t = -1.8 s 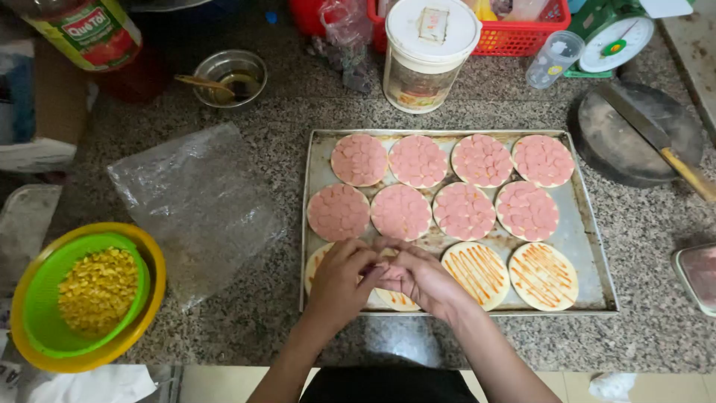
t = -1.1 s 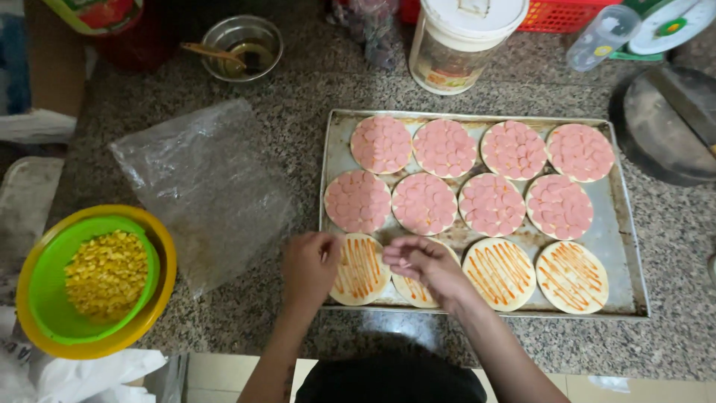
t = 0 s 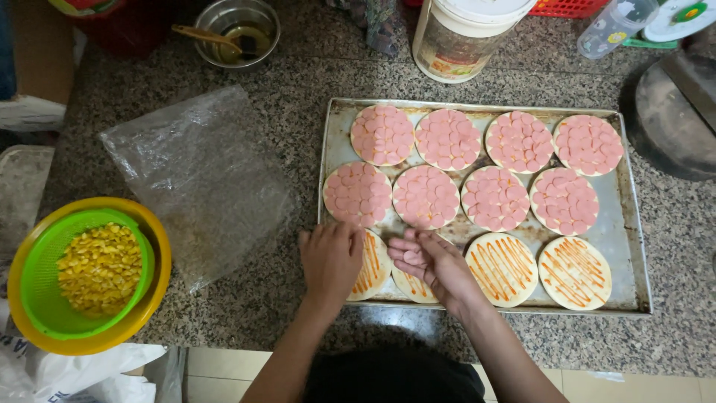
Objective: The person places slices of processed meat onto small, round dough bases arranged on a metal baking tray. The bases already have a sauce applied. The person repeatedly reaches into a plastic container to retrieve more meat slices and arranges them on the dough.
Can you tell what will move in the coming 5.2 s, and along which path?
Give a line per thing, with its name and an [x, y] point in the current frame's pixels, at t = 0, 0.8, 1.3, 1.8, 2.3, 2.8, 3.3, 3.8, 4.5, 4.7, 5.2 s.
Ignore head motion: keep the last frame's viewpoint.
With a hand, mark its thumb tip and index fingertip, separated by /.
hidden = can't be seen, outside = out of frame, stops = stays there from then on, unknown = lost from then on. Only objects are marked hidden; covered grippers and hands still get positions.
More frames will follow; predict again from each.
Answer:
first handful of pink meat slices: [413, 259] [390, 264] [408, 257] [409, 259] [408, 258] [402, 259] [399, 261] [392, 260] [400, 249] stops
round pink meat slice: hidden [370, 258] [356, 251] hidden hidden hidden hidden hidden [358, 246] stops
left hand: [361, 231]/[352, 243] [380, 255]/[375, 256] [367, 254]/[363, 254] [360, 248]/[352, 252] [359, 250]/[354, 250] [372, 254]/[374, 248] [401, 269]/[399, 260] [384, 254]/[382, 253] [342, 251]/[339, 258] [359, 265]/[356, 263] [359, 263]/[354, 265]
right hand: [421, 235]/[404, 235] [389, 251]/[382, 254] [413, 249]/[401, 247] [412, 249]/[402, 248] [416, 241]/[402, 240] [419, 220]/[394, 224] [416, 222]/[388, 221] [396, 249]/[385, 250] [403, 243]/[397, 242] [409, 241]/[404, 243] [409, 245]/[404, 246]

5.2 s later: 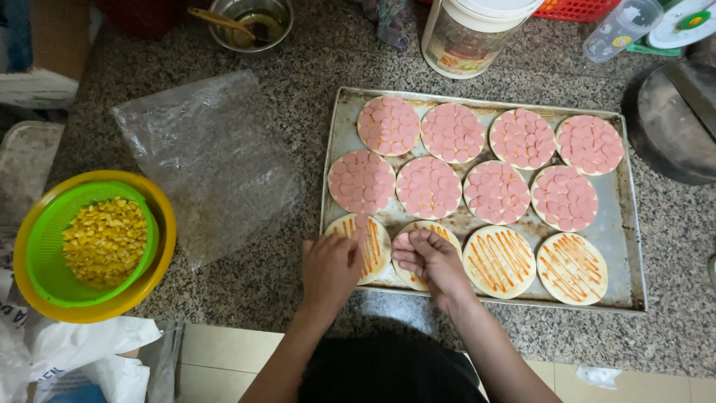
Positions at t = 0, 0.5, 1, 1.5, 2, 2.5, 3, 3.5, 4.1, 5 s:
first handful of pink meat slices: [404, 242] [403, 243] [392, 245] [379, 260] [373, 267] hidden hidden hidden hidden hidden
left hand: [360, 251]/[355, 252] [357, 250]/[350, 251] [368, 243]/[363, 248] [372, 259]/[370, 257] [365, 263]/[362, 265] [358, 259]/[352, 260] [356, 257]/[345, 268] [357, 276]/[356, 269] [568, 352]/[552, 265] outside
right hand: [411, 235]/[406, 237] [410, 236]/[405, 238] [395, 248]/[394, 240] [383, 259]/[374, 252] [375, 262]/[368, 261] [394, 255]/[386, 254] [393, 252]/[385, 256] [396, 251]/[390, 253] [602, 102]/[578, 98] outside

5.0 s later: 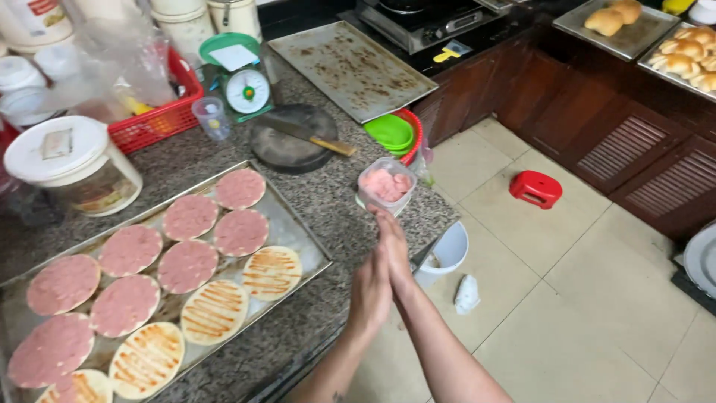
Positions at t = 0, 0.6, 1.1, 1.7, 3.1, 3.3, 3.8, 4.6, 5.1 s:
second handful of pink meat slices: hidden hidden hidden [374, 191] [382, 187] [380, 191] [383, 183] [369, 193] [306, 234]
left hand: [381, 242]/[390, 243] [350, 199]/[349, 194] [372, 198]/[358, 190] [372, 191]/[359, 190] [380, 182]/[378, 179] [375, 186]/[372, 185] [368, 182]/[369, 181] [359, 184]/[357, 181] [289, 239]/[297, 249]
right hand: [381, 216]/[367, 206] [410, 193]/[409, 184] [386, 200]/[374, 200] [384, 197]/[378, 195] [376, 178]/[369, 179] [377, 177]/[371, 179] [376, 162]/[377, 169] [356, 187]/[353, 192] [287, 228]/[286, 235]

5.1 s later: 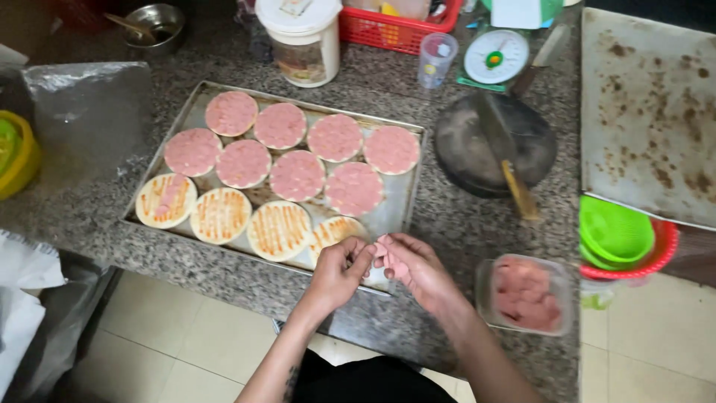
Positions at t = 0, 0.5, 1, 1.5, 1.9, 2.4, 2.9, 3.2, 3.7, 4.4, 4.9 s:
second handful of pink meat slices: [393, 260] [258, 229] [230, 227] [208, 225] [213, 232] [205, 235] [180, 229] [183, 236] [178, 232] [167, 211] [176, 210]
round pink meat slice: hidden hidden [208, 226] [153, 222] hidden hidden hidden hidden hidden hidden hidden
left hand: [373, 250]/[369, 265] [234, 216]/[237, 215] [201, 226]/[200, 228] [152, 223]/[152, 226] [164, 228]/[161, 233] [164, 229]/[152, 233] [168, 229]/[154, 233] [170, 229]/[156, 233] [158, 218]/[146, 229] [149, 191]/[151, 189] [154, 188]/[159, 192]
right hand: [383, 238]/[377, 240] [250, 214]/[255, 221] [223, 225]/[229, 221] [197, 223]/[203, 220] [207, 222]/[211, 224] [197, 226]/[203, 228] [177, 214]/[179, 222] [176, 222]/[178, 229] [171, 218]/[171, 225] [162, 191]/[158, 198] [175, 195]/[171, 198]

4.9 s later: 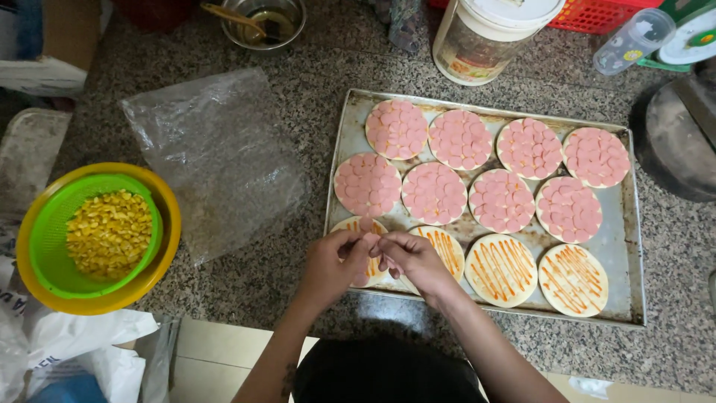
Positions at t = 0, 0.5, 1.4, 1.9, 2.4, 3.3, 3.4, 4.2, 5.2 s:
left hand: [369, 242]/[369, 243] [345, 230]/[340, 233] [352, 224]/[341, 225] [385, 245]/[376, 237] [325, 226]/[325, 226] [335, 223]/[330, 228] [336, 223]/[327, 230] [370, 249]/[366, 250] [328, 238]/[323, 249]
right hand: [381, 243]/[372, 246] [385, 244]/[376, 244] [394, 238]/[384, 244] [388, 233]/[379, 245] [383, 250]/[376, 239] [383, 247]/[379, 237] [384, 246]/[379, 237] [372, 245]/[363, 234] [382, 242]/[376, 244]

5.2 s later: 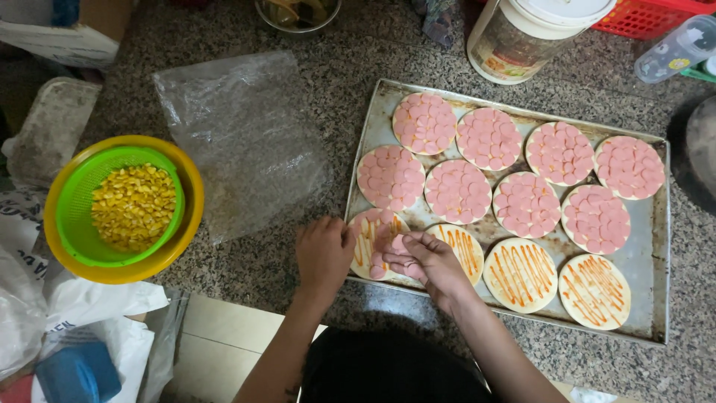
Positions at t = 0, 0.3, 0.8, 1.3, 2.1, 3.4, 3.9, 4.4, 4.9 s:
second handful of pink meat slices: [404, 256] [402, 258] [393, 266] [398, 272] [399, 262] [398, 263] [400, 269] [397, 270] [391, 274]
left hand: [350, 229]/[344, 239] [349, 228]/[343, 237] [383, 247]/[386, 241] [379, 256]/[386, 249] [353, 245]/[348, 247] [330, 241]/[324, 248] [353, 247]/[345, 257] [357, 247]/[348, 252] [374, 254]/[369, 257]
right hand: [404, 238]/[396, 239] [403, 239]/[395, 238] [384, 249]/[377, 248] [383, 246]/[378, 252] [400, 246]/[395, 243] [395, 247]/[388, 246] [392, 253]/[388, 247] [391, 255]/[383, 250] [380, 266]/[375, 252]

